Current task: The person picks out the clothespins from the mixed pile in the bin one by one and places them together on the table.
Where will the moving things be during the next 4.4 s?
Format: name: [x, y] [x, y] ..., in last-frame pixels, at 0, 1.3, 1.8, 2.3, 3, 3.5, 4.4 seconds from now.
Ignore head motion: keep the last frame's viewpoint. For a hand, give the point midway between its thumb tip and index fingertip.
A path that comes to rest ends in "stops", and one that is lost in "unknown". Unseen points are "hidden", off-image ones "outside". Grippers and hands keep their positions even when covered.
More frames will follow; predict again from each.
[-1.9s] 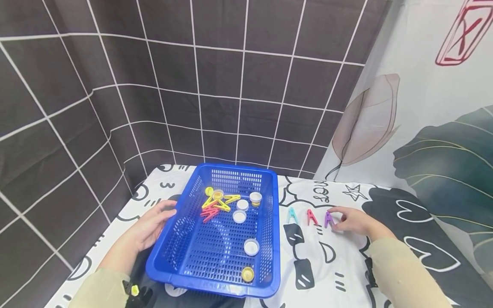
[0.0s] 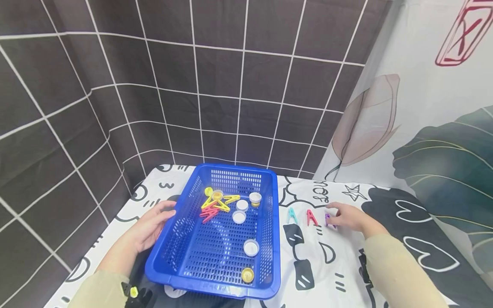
right hand: [330, 216] [299, 192] [285, 187] [274, 187] [251, 196] [239, 201] [222, 200]

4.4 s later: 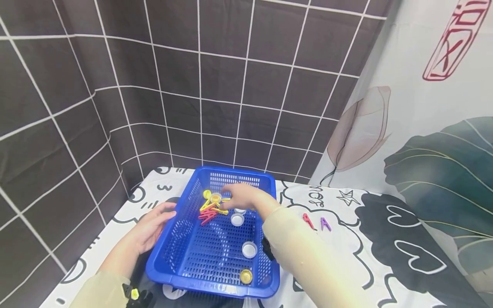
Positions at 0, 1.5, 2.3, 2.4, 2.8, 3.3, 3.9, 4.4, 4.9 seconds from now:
red clothespin: [208, 219] [208, 219] [206, 220] [206, 220] [204, 221] [201, 222] [201, 219] [205, 207] [215, 196]
right hand: [222, 201] [209, 215] [207, 223] [207, 224] [204, 225] [204, 226] [204, 224] [209, 211] [217, 199]

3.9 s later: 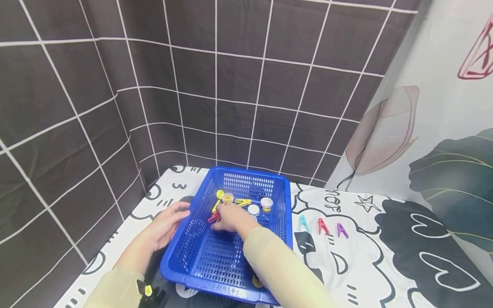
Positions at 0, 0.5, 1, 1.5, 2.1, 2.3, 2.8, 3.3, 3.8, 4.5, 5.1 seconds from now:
red clothespin: [214, 219] [218, 208] [229, 197] [243, 180] [263, 178] [271, 180] [287, 183] [300, 189] [306, 203] [304, 217] [304, 233]
right hand: [217, 224] [222, 212] [231, 200] [244, 183] [266, 179] [273, 182] [290, 184] [304, 190] [309, 205] [307, 220] [307, 235]

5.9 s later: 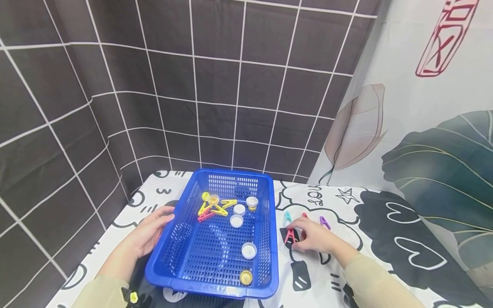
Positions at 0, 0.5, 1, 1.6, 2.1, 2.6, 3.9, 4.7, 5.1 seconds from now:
right hand: [293, 239] [293, 243] [293, 243] [295, 242] [297, 225] [291, 210] [263, 197] [246, 196] [238, 193]

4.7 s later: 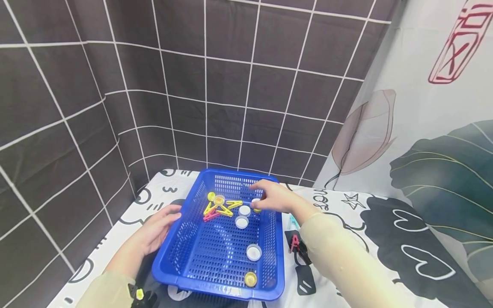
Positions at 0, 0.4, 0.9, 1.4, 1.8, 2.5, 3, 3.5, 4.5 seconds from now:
right hand: [252, 197] [244, 194] [239, 193] [234, 190] [232, 189] [223, 194] [222, 202] [213, 213] [212, 219]

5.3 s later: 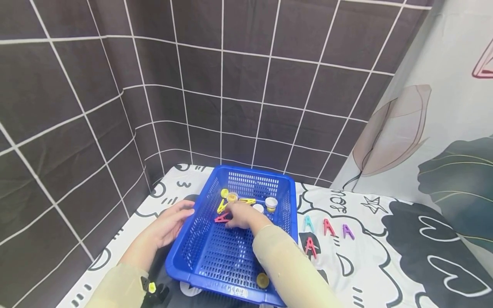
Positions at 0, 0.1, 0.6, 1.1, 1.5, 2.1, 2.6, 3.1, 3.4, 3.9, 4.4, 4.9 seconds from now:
red clothespin: [222, 219] [222, 219] [221, 221] [221, 223] [221, 219] [225, 211] [233, 196] [243, 184] [252, 179] [271, 177] [299, 178] [321, 188]
right hand: [227, 221] [228, 222] [230, 224] [229, 225] [229, 222] [232, 212] [240, 199] [251, 187] [259, 181] [277, 180] [304, 183] [326, 193]

